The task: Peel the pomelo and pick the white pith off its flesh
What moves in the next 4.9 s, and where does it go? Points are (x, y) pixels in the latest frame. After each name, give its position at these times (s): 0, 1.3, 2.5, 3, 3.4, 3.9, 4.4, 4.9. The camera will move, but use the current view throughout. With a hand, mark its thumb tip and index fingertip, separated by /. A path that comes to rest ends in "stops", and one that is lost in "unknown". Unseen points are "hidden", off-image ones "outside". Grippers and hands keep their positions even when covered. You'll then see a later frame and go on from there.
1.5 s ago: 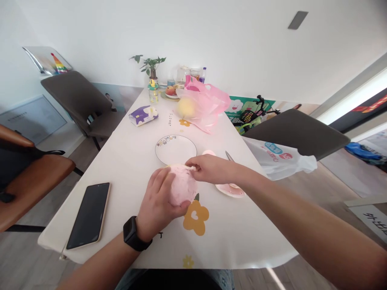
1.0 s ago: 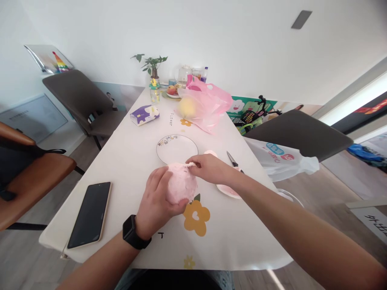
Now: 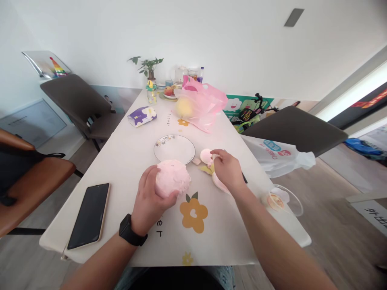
small pomelo rind scrap: hidden hidden (189, 172) (197, 183) (216, 162) hidden hidden hidden
left hand: (173, 190)/(162, 170) (175, 188)/(164, 165) (171, 186)/(161, 164) (168, 186)/(153, 167) (170, 185)/(159, 166) (166, 188)/(158, 165) (169, 185)/(160, 165) (169, 183)/(159, 166)
right hand: (216, 158)/(210, 154) (193, 186)/(182, 175) (189, 176)/(180, 170) (195, 183)/(200, 183) (219, 165)/(214, 159) (186, 185)/(177, 175) (188, 182)/(182, 180) (184, 174)/(179, 177)

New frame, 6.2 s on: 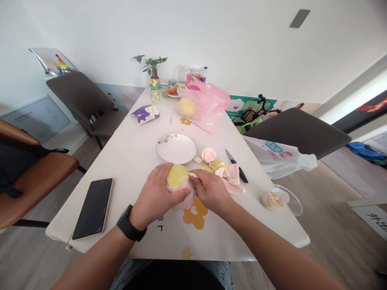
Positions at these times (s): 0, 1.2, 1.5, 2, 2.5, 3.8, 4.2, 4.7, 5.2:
partly peeled pomelo: (180, 186) (169, 190) (161, 188) (172, 187) (172, 186) (173, 190) (171, 190) (172, 181) (173, 182)
thick pomelo rind chunk: hidden hidden hidden hidden hidden (194, 181) (199, 185) (222, 159) hidden
left hand: (183, 189)/(173, 165) (169, 197)/(159, 171) (157, 193)/(150, 168) (174, 181)/(169, 163) (174, 176)/(172, 162) (174, 180)/(171, 164) (170, 181)/(167, 166) (165, 173)/(165, 162) (170, 170)/(170, 161)
right hand: (193, 177)/(188, 177) (185, 176)/(177, 173) (184, 169)/(180, 169) (181, 197)/(178, 171) (185, 182)/(182, 178) (197, 180)/(198, 183) (201, 185)/(200, 178) (228, 161)/(221, 154) (188, 185)/(180, 172)

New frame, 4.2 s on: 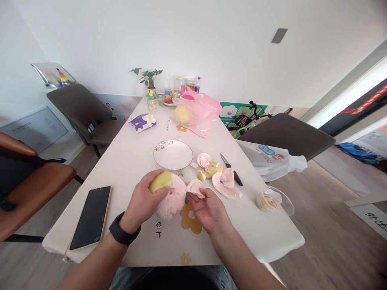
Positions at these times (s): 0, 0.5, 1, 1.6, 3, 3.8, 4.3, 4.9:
partly peeled pomelo: (168, 194) (169, 186) (169, 186) (169, 186) (168, 188) (170, 186) (168, 183) (168, 182)
thick pomelo rind chunk: (195, 188) (216, 163) hidden hidden hidden hidden hidden hidden
pomelo rind strip: hidden hidden hidden hidden (190, 180) (207, 165) hidden hidden
left hand: (167, 185)/(164, 171) (162, 178)/(162, 167) (167, 175)/(166, 166) (167, 174)/(166, 167) (164, 174)/(164, 168) (162, 174)/(163, 167) (157, 169)/(160, 164) (157, 167)/(160, 163)
right hand: (197, 189)/(196, 182) (222, 165)/(216, 159) (183, 189)/(176, 177) (190, 179)/(180, 179) (185, 179)/(184, 187) (211, 169)/(208, 159) (184, 184)/(175, 174) (188, 179)/(179, 181)

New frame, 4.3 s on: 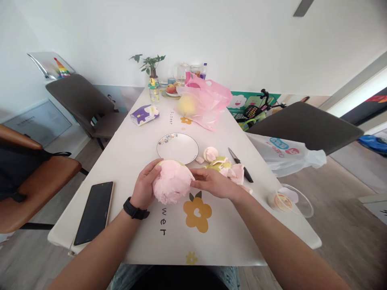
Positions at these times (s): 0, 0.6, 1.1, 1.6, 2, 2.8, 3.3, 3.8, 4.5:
partly peeled pomelo: (172, 180) (172, 179) (173, 182) (174, 180) (172, 182) (167, 186) (161, 182) (172, 183) (179, 183)
pithy pomelo rind piece: hidden hidden hidden (194, 169) (193, 177) (191, 177) (185, 176) (222, 165) hidden
left hand: (159, 166)/(163, 160) (159, 164)/(163, 159) (162, 167)/(165, 160) (162, 167)/(164, 160) (159, 168)/(161, 162) (172, 178)/(164, 163) (162, 171)/(157, 160) (167, 176)/(163, 162) (184, 185)/(174, 163)
right hand: (190, 182)/(180, 171) (193, 176)/(184, 177) (193, 177)/(181, 173) (192, 172)/(190, 177) (193, 174)/(192, 174) (186, 184)/(187, 187) (181, 179)/(180, 176) (219, 164)/(217, 160) (193, 188)/(187, 175)

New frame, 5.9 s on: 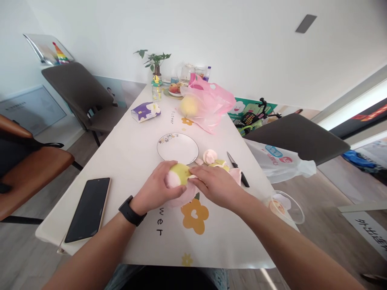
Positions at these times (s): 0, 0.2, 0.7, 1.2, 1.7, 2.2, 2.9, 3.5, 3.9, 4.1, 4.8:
yellow pomelo rind piece: (193, 176) (191, 177) (197, 172) (206, 161) (217, 192) stops
pink pomelo peel piece: hidden hidden hidden hidden hidden hidden (192, 170) (196, 169) (199, 170) stops
right hand: (191, 179)/(188, 175) (191, 178)/(194, 182) (193, 172)/(193, 170) (203, 159)/(198, 167) (215, 162)/(217, 163) (196, 180)/(192, 177) (196, 172)/(194, 175) (196, 165)/(195, 169) (200, 167)/(198, 168) (193, 169)/(192, 170) (203, 166)/(200, 168)

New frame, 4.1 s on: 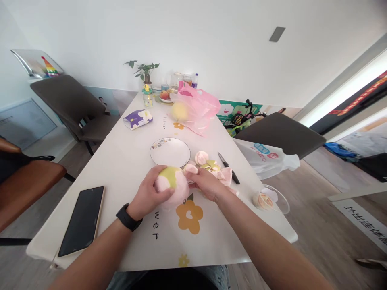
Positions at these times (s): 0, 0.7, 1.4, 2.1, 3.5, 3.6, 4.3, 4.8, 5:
partly peeled pomelo: (172, 187) (172, 186) (172, 183) (177, 188) (185, 189) stops
small yellow rind piece: hidden hidden hidden hidden hidden hidden (183, 168) (207, 153) (206, 157)
left hand: (171, 187)/(166, 167) (170, 185)/(164, 166) (173, 187)/(165, 163) (186, 197)/(178, 169) (190, 199)/(183, 168) (191, 200)/(183, 168) (190, 200)/(180, 167) (184, 190)/(177, 170) (182, 184)/(174, 170)
right hand: (185, 171)/(184, 172) (194, 167)/(192, 169) (179, 184)/(178, 166) (190, 190)/(186, 182) (187, 175)/(190, 175) (185, 174)/(190, 175) (181, 166)/(182, 170) (204, 153)/(207, 151) (201, 160)/(207, 150)

